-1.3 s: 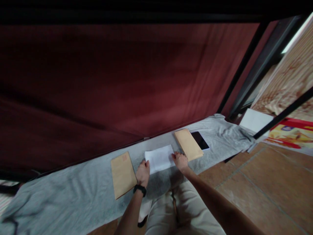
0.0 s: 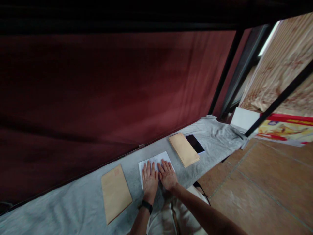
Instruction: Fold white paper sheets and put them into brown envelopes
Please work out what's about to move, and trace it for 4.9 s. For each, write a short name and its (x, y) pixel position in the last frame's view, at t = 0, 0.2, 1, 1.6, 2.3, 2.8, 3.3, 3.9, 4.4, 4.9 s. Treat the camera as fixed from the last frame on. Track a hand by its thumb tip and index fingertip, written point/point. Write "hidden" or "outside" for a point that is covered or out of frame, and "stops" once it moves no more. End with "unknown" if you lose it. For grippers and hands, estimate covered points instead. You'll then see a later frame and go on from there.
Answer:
white paper sheet: (156, 168) (156, 168) (156, 169) (156, 169) (156, 169) (156, 169) (155, 170) (156, 159) (158, 174) (157, 177)
left hand: (154, 173)/(153, 164) (153, 176)/(154, 166) (147, 177)/(140, 171) (158, 171)/(156, 163) (150, 171)/(144, 164) (145, 179)/(141, 171) (146, 177)/(145, 175) (136, 174)/(141, 169) (146, 178)/(144, 174) (143, 176)/(143, 169)
right hand: (158, 173)/(158, 165) (156, 169)/(155, 162) (167, 167)/(168, 158) (166, 167)/(166, 158) (160, 167)/(160, 158) (168, 170)/(169, 160) (170, 176)/(170, 165) (162, 164)/(156, 160) (172, 173)/(165, 175) (164, 177)/(160, 172)

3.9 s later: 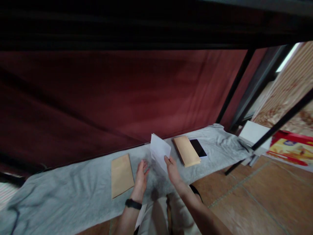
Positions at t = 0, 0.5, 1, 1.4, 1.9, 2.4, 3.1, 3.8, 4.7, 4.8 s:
white paper sheet: (160, 152) (160, 167) stops
left hand: (141, 162)/(146, 159) (149, 167)/(148, 165) (146, 167)/(147, 161) (150, 166)/(149, 159) (157, 170)/(155, 161) (162, 169)/(160, 160) (158, 170)/(157, 162) (151, 173)/(146, 166) (153, 171)/(150, 163) (153, 171)/(149, 163)
right hand: (165, 157)/(160, 153) (173, 168)/(166, 169) (165, 170)/(161, 166) (159, 172)/(159, 165) (164, 166)/(164, 159) (168, 165)/(170, 157) (164, 165)/(164, 158) (168, 167)/(170, 159) (171, 168)/(171, 160) (168, 167)/(168, 159)

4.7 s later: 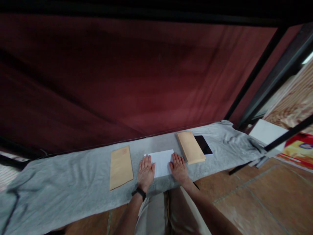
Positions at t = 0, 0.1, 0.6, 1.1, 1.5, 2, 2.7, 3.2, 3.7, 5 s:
white paper sheet: (161, 163) (160, 163) (159, 164) (161, 163) (160, 164) (160, 167) (158, 155) (161, 168) (160, 166) (159, 165)
left hand: (153, 165)/(150, 156) (153, 165)/(150, 157) (152, 166)/(150, 157) (151, 166)/(147, 158) (146, 163)/(146, 157) (149, 165)/(149, 164) (147, 159)/(146, 155) (143, 170)/(148, 168) (143, 159)/(149, 154) (154, 182)/(156, 179)
right hand: (171, 163)/(173, 155) (169, 163)/(169, 154) (163, 160)/(164, 152) (173, 163)/(175, 155) (176, 163)/(175, 158) (175, 163)/(174, 162) (173, 158)/(172, 157) (180, 166)/(172, 165) (176, 175)/(170, 174) (173, 175)/(170, 174)

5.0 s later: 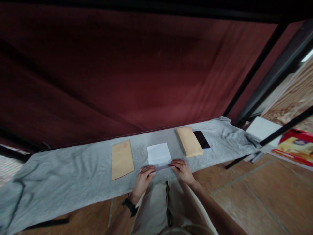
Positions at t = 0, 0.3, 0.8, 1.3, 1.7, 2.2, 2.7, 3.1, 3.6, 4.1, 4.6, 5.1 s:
white paper sheet: (159, 157) (159, 156) (158, 153) stops
left hand: (155, 173)/(156, 171) (151, 165)/(152, 166) (150, 157)/(149, 159) (150, 154)/(149, 157) (150, 153)/(150, 158) (149, 154)/(149, 156) (149, 154)/(148, 156) (149, 154)/(148, 156) (149, 154)/(147, 154) (157, 156)/(157, 148) (156, 156)/(157, 148) (152, 154)/(149, 147)
right hand: (173, 167)/(170, 166) (171, 160)/(171, 163) (170, 155)/(170, 156) (169, 151)/(170, 154) (169, 150)/(170, 153) (168, 148)/(169, 151) (165, 149)/(165, 146) (159, 153)/(158, 148) (158, 155)/(160, 147) (161, 149)/(160, 146) (157, 150)/(156, 146) (163, 151)/(163, 144)

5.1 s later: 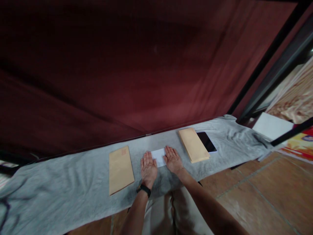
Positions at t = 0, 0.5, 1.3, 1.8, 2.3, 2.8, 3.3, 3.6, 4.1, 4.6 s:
white paper sheet: (158, 157) (159, 158) (159, 156) (159, 157) (159, 157) (164, 158) (162, 166) (160, 165) (162, 163) (163, 164)
left hand: (154, 161)/(150, 153) (165, 159)/(161, 152) (155, 162)/(151, 153) (150, 164)/(147, 157) (154, 160)/(151, 159) (158, 162)/(155, 158) (157, 163)/(151, 154) (153, 163)/(148, 153) (165, 167)/(161, 158) (158, 169)/(154, 160)
right hand: (165, 157)/(165, 149) (167, 157)/(165, 149) (161, 160)/(162, 152) (166, 160)/(167, 150) (162, 166)/(163, 154) (170, 158)/(166, 157) (172, 166)/(168, 159) (163, 169)/(163, 160) (167, 169)/(164, 159) (170, 164)/(170, 155)

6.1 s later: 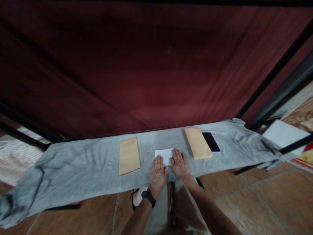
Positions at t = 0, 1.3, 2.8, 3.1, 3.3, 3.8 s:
single brown envelope: (129, 156) (133, 156) (158, 169) stops
left hand: (165, 168)/(163, 158) (130, 160)/(127, 161) (159, 180)/(160, 158) (159, 181)/(163, 160) stops
right hand: (172, 159)/(173, 151) (167, 164)/(165, 156) (170, 171)/(168, 171) unknown

